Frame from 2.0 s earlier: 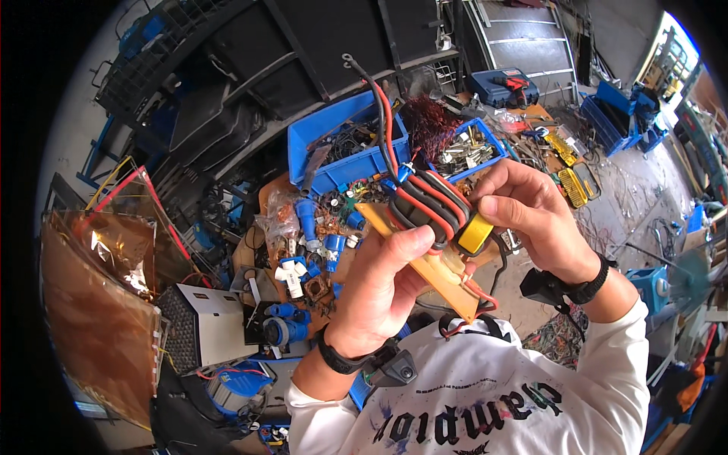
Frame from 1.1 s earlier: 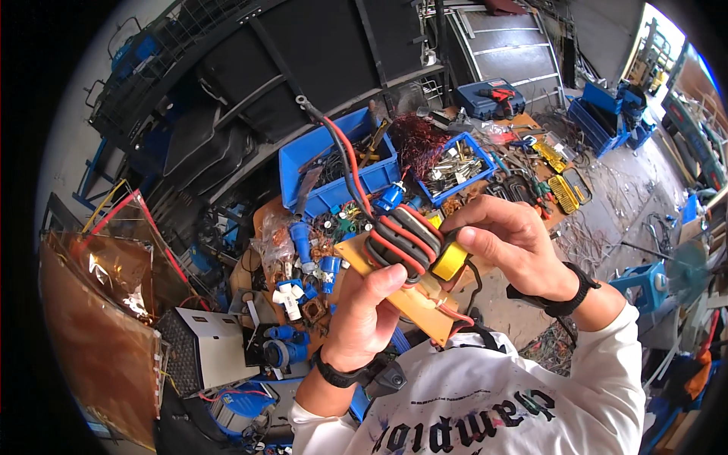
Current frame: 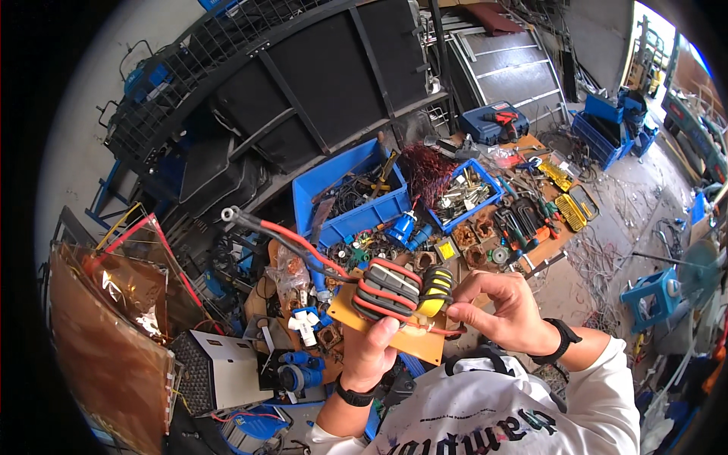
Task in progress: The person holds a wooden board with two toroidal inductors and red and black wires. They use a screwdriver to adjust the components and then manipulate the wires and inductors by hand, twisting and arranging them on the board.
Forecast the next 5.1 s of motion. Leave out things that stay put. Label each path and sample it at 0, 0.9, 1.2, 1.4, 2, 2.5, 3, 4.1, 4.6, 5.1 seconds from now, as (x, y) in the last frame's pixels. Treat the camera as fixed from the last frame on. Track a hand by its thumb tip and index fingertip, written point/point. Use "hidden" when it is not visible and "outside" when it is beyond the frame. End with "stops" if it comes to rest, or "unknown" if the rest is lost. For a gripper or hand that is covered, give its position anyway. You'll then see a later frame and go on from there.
board with two toroidal inductors and red and black wires: (398, 300) (407, 312) (406, 318) (404, 322) (411, 315) (414, 312) (417, 296) (426, 316) (425, 305) (415, 296)
left hand: (389, 322)/(386, 280) (411, 337)/(377, 277) (405, 342)/(372, 281) (401, 349)/(363, 281) (408, 342)/(376, 275) (408, 337)/(381, 269) (404, 310)/(403, 270) (415, 333)/(410, 287) (416, 319)/(414, 281) (410, 308)/(403, 275)
right hand: (449, 313)/(455, 310) (447, 339)/(436, 268) (428, 344)/(427, 288) (427, 347)/(431, 293) (438, 325)/(437, 285) (450, 315)/(440, 281) (446, 316)/(447, 286) (450, 357)/(462, 329) (449, 344)/(458, 307) (449, 335)/(454, 270)

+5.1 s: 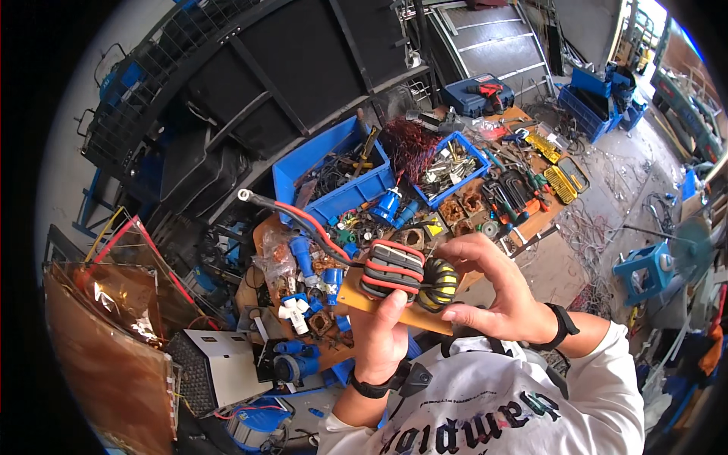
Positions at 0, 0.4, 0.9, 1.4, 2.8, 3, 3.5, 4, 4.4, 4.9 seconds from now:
board with two toroidal inductors and red and black wires: (403, 281) (426, 272) (498, 239) (529, 239) (542, 249) (542, 251) (541, 250) (548, 248) (544, 251) (536, 239)
left hand: (398, 295)/(389, 259) (422, 282)/(416, 251) (506, 250)/(477, 215) (484, 234)/(443, 209) (485, 259)/(476, 251) (486, 259)/(478, 252) (483, 254)/(478, 243) (491, 247)/(484, 235) (494, 257)/(487, 242) (481, 234)/(477, 224)
right hand: (443, 322)/(444, 251) (448, 310)/(449, 252) (519, 278)/(517, 222) (543, 271)/(548, 219) (572, 273)/(579, 217) (573, 274)/(579, 218) (571, 274)/(575, 219) (576, 273)/(581, 220) (574, 276)/(579, 223) (562, 267)/(567, 214)

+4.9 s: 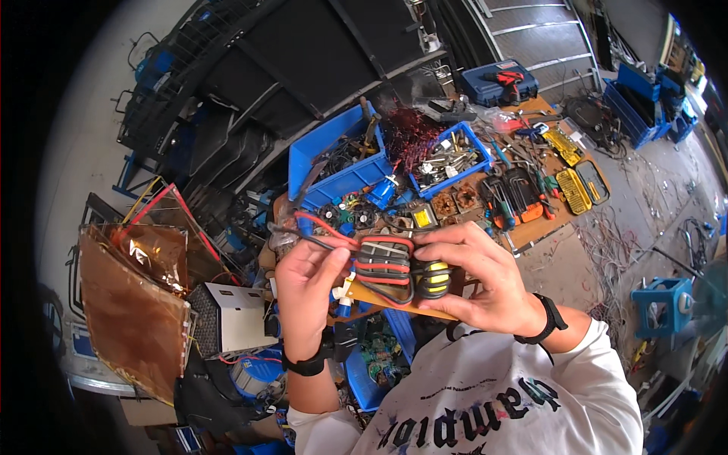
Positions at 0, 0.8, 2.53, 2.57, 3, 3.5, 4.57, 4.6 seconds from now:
board with two toroidal inductors and red and black wires: (396, 270) (404, 242) (402, 241) (404, 240) (407, 235) (405, 239) stops
left hand: (342, 253)/(344, 243) (336, 239)/(323, 236) (404, 264)/(407, 265) (403, 264)/(407, 266) (392, 273)/(392, 282) (406, 264)/(402, 265) (404, 254)/(406, 263) (402, 253)/(405, 263)
right hand: (426, 305)/(421, 253) (432, 282)/(428, 228) (428, 261)/(416, 221) (430, 259)/(419, 219) (430, 255)/(419, 213) (432, 253)/(416, 217) (417, 262)/(409, 225) (419, 261)/(411, 224)

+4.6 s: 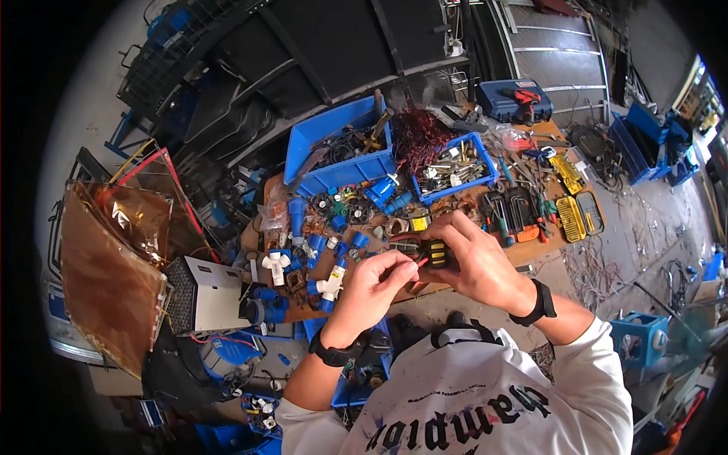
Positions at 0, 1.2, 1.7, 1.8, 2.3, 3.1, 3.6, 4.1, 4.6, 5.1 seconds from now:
board with two toroidal inductors and red and black wires: (415, 251) (436, 245) (431, 243) (430, 246) (433, 239) (452, 230) (449, 241) (444, 261) (425, 262) (407, 285)
left hand: (415, 264)/(414, 274) (337, 227)/(351, 243) (336, 219)/(336, 228) (348, 219)/(336, 211) (321, 230)/(320, 218) (298, 224)/(265, 210) (387, 270)/(381, 238) (362, 265)/(372, 248) (412, 289)/(397, 229) (426, 302)/(406, 248)
right hand: (430, 274)/(429, 236) (452, 261)/(446, 226) (448, 263)/(447, 224) (448, 265)/(445, 227) (451, 266)/(457, 216) (471, 262)/(484, 206) (467, 272)/(480, 219) (469, 288)/(471, 240) (448, 285)/(444, 240) (425, 303)/(407, 267)

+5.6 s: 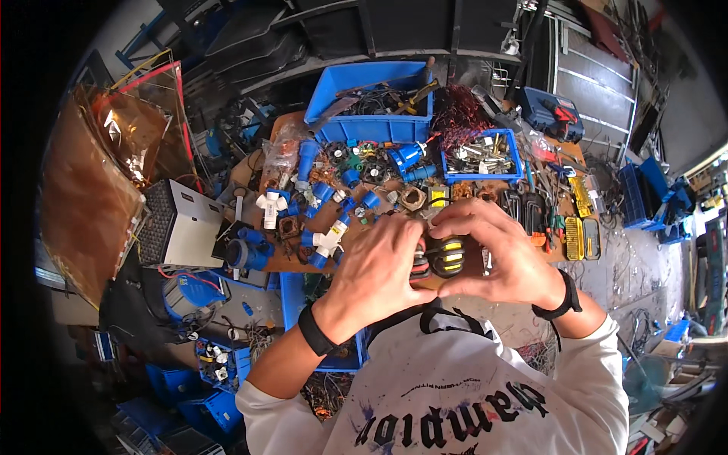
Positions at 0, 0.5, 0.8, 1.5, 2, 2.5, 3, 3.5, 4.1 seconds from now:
board with two toroidal inductors and red and black wires: (425, 258) (356, 234) (343, 239) (368, 248) (341, 234) (337, 246) (333, 247) (336, 251) (333, 260)
left hand: (433, 285)/(421, 227) (368, 278)/(353, 198) (354, 285)/(340, 206) (371, 279)/(368, 207) (354, 262)/(343, 198) (346, 274)/(340, 208) (345, 276)/(338, 210) (346, 283)/(347, 216) (347, 291)/(334, 233)
right hand: (444, 290)/(437, 237) (369, 273)/(363, 198) (353, 277)/(353, 209) (373, 288)/(389, 219) (384, 276)/(397, 192) (394, 246)/(395, 226) (388, 254)/(388, 244) (375, 260)/(379, 251) (371, 273)/(378, 249)

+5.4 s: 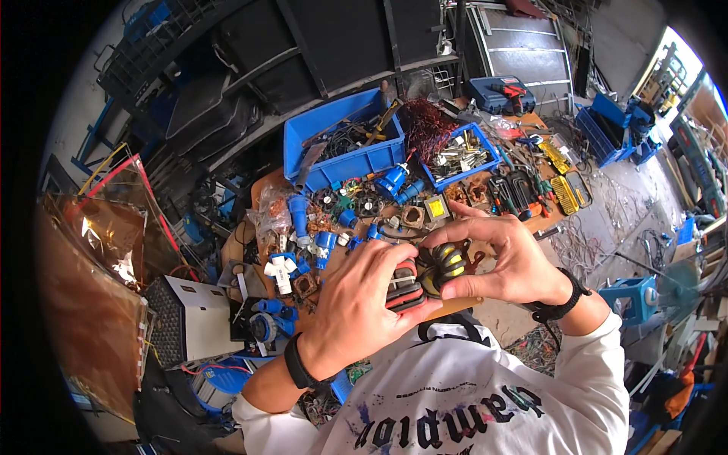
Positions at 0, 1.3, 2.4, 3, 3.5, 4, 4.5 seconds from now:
board with two toroidal inductors and red and black wires: (422, 279) (380, 299) (376, 301) (372, 312) (368, 320) (373, 313) (380, 310)
left hand: (433, 304)/(415, 251) (392, 312)/(367, 267) (388, 328)/(357, 277) (381, 345)/(349, 290) (375, 356)/(345, 295) (383, 343)/(354, 290) (389, 331)/(370, 287)
right hand: (446, 299)/(433, 250) (410, 314)/(421, 268) (432, 279)/(427, 265) (433, 307)/(427, 281) (441, 288)/(428, 280) (450, 297)/(450, 281) (444, 294)/(441, 282)

